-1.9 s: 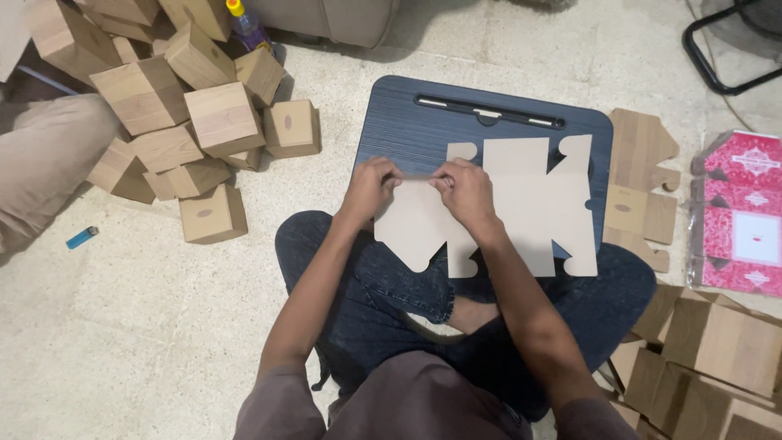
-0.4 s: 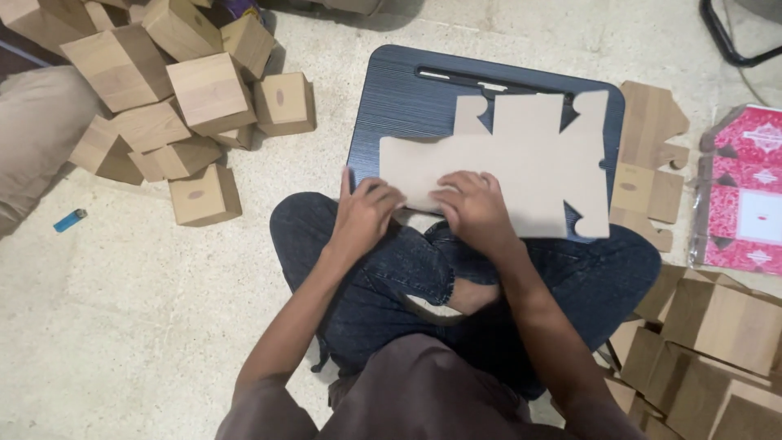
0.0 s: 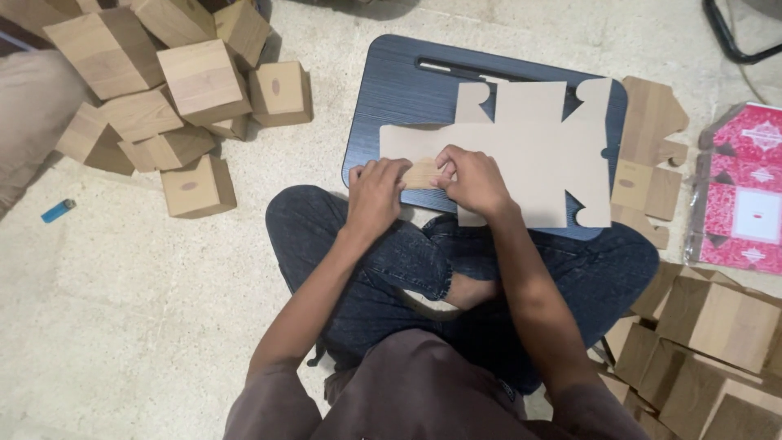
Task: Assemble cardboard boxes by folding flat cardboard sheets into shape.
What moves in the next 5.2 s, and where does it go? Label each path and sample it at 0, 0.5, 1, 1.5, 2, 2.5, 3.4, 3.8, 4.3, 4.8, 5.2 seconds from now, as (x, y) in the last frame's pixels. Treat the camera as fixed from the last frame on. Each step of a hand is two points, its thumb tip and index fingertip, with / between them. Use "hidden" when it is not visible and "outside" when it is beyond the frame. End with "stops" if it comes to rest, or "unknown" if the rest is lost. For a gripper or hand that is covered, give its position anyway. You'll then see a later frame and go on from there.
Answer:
wood-patterned cardboard box blank: (503, 154) (501, 150) (507, 148) (526, 147) (523, 142) (521, 139) (506, 144) (504, 136) (503, 132) (473, 138) (464, 139)
left hand: (402, 183)/(409, 167) (393, 207)/(412, 178) (376, 208)/(400, 177) (481, 224)/(477, 175) (480, 169)/(470, 118) (476, 174)/(469, 111) (507, 193)/(511, 142) (511, 179)/(516, 158) (495, 177)/(513, 135) (457, 178)/(473, 164) (496, 217)/(503, 183)
right hand: (437, 182)/(437, 167) (410, 183)/(437, 149) (466, 180)/(475, 149) (485, 194)/(481, 187) (487, 168)/(495, 136) (503, 172)/(534, 114) (534, 180)/(535, 176) (522, 183)/(549, 146) (544, 183)/(589, 131) (538, 242)/(535, 207) (533, 207)/(539, 206)

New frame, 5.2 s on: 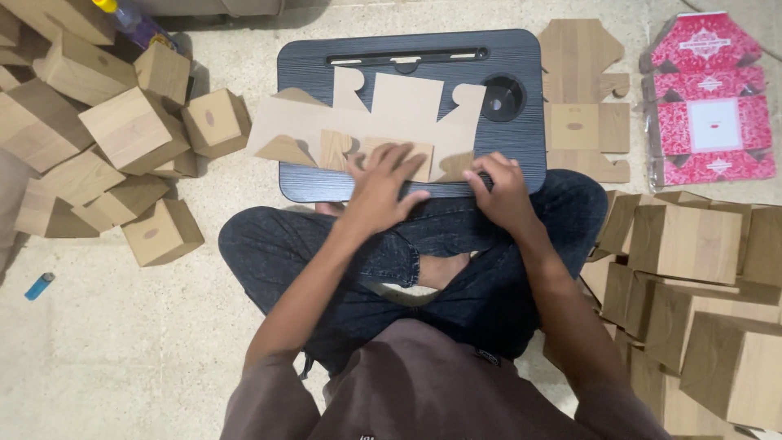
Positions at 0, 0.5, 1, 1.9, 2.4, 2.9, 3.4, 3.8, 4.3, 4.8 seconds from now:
wood-patterned cardboard box blank: (376, 126) (389, 125) (388, 124) (360, 117) (382, 151) (381, 154) (384, 163) (386, 169) (388, 175) (391, 161)
left hand: (426, 194)/(425, 160) (449, 182)/(441, 182) (445, 181)/(434, 154) (397, 160)/(370, 103) (395, 155)/(393, 148) (392, 151)/(395, 138) (410, 165)/(417, 151) (417, 175)/(420, 170) (424, 181)/(431, 172) (411, 162)/(411, 160)
right hand: (463, 175)/(469, 173) (466, 178)/(476, 184) (454, 172)/(491, 151) (437, 182)/(454, 165) (450, 155)/(459, 167) (460, 122)/(456, 130) (461, 131)/(458, 143) (463, 138)/(462, 153) (451, 146)/(452, 160) (465, 146)/(463, 157)

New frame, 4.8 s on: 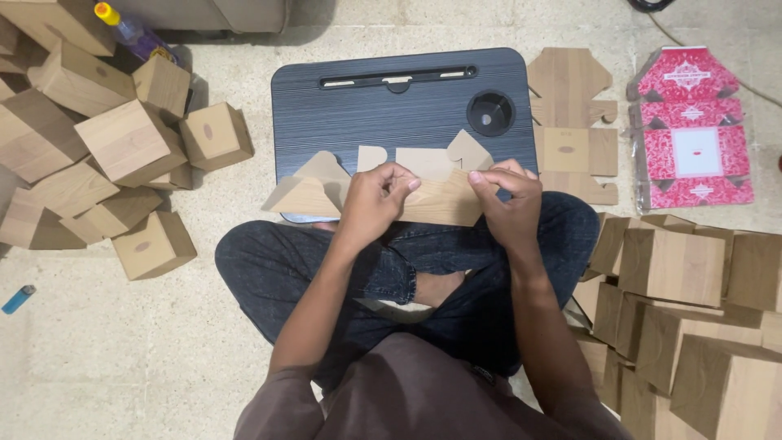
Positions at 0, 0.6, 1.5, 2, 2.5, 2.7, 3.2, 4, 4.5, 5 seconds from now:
wood-patterned cardboard box blank: (397, 183) (397, 187) (404, 172) (398, 151) (361, 184) (406, 180) (436, 212) (443, 203) stops
left hand: (417, 184)/(416, 182) (421, 179)/(422, 180) (366, 181)/(360, 151) (439, 255)/(380, 187) (295, 293)/(281, 270) (337, 256)/(322, 248) (377, 222)/(392, 199) (400, 185)/(400, 171) (403, 178)/(411, 183) (411, 176)/(416, 182)
right hand: (471, 171)/(468, 182) (463, 171)/(464, 176) (458, 176)/(459, 177) (390, 217)/(387, 219) (497, 301)/(552, 220) (470, 302)/(479, 214) (445, 214)/(455, 210) (439, 194)/(444, 211) (438, 189)/(446, 211) (434, 186)/(448, 208)

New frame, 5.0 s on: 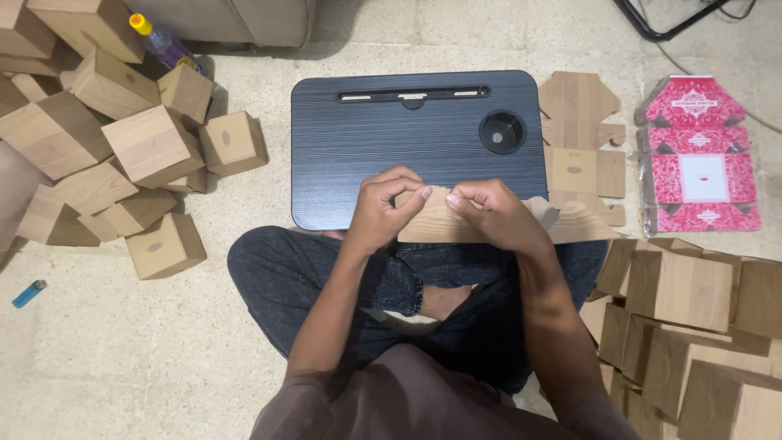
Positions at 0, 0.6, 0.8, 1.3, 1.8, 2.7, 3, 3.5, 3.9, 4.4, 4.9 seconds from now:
wood-patterned cardboard box blank: (458, 216) (461, 213) (454, 200) (439, 196) (444, 208) (437, 201) (387, 166) (430, 194) (422, 213) (442, 217) (439, 214)
left hand: (429, 188)/(434, 194) (432, 210)/(444, 208) (407, 192)/(420, 193) (385, 190)/(396, 179) (407, 204)/(420, 205) (411, 196)/(413, 163) (421, 203)/(404, 165) (396, 227)/(390, 174) (403, 209)/(397, 213) (409, 210)/(402, 206) (375, 198)/(378, 207)
right hand: (449, 199)/(462, 221) (455, 176)/(451, 180) (512, 178)/(531, 150) (477, 174)/(497, 185) (440, 182)/(447, 189) (409, 231)/(421, 196) (413, 231)/(413, 178) (413, 254)/(426, 166) (497, 274)/(503, 162) (467, 212)/(472, 222) (468, 208)/(474, 219)

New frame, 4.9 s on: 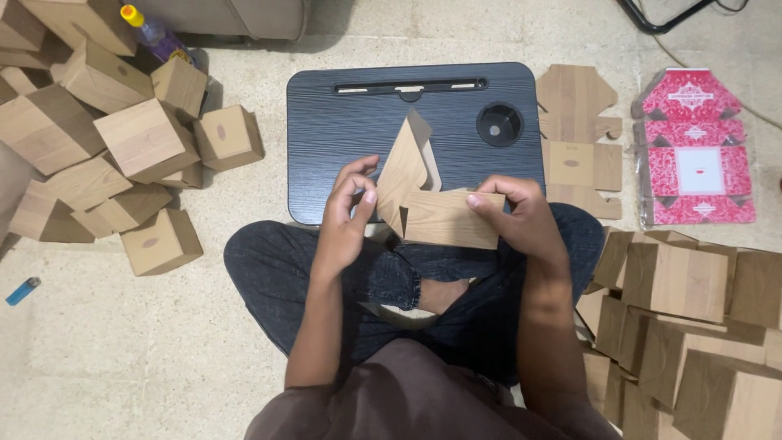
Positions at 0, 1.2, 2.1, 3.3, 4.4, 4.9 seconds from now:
wood-patterned cardboard box blank: (437, 205) (437, 211) (440, 202) (442, 269) (434, 263) (426, 262)
left hand: (373, 189)/(375, 198) (416, 197)/(405, 206) (431, 202)/(427, 197) (417, 196)/(425, 179) (427, 198)/(435, 196) (423, 212)/(426, 199)
right hand: (466, 198)/(472, 209) (453, 212)/(457, 225) (447, 208)/(449, 216) (460, 194)/(452, 177) (465, 198)/(465, 213) (461, 211)/(453, 209)

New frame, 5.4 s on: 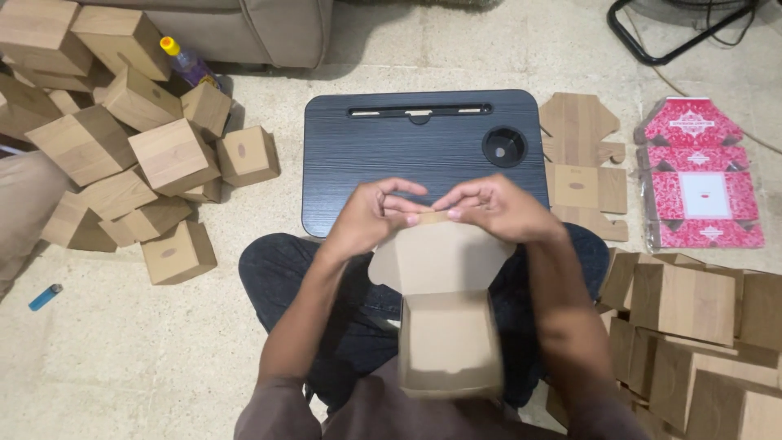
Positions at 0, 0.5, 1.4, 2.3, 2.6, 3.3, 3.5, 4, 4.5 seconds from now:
wood-patterned cardboard box blank: (445, 299) (436, 236) (419, 174) (421, 196) (422, 194) (419, 185) stops
left hand: (419, 225)/(426, 192) (400, 217)/(394, 154) (400, 194)/(371, 142) (386, 209)/(373, 153) (392, 205)/(366, 162) (382, 190)/(374, 175) (383, 192)/(381, 177) (390, 191)/(390, 175) (384, 187)/(382, 171)
right hand: (449, 212)/(436, 208) (488, 182)/(474, 146) (461, 157)/(471, 177) (467, 190)/(465, 197) (466, 198)/(468, 204) (457, 202)/(462, 208) stops

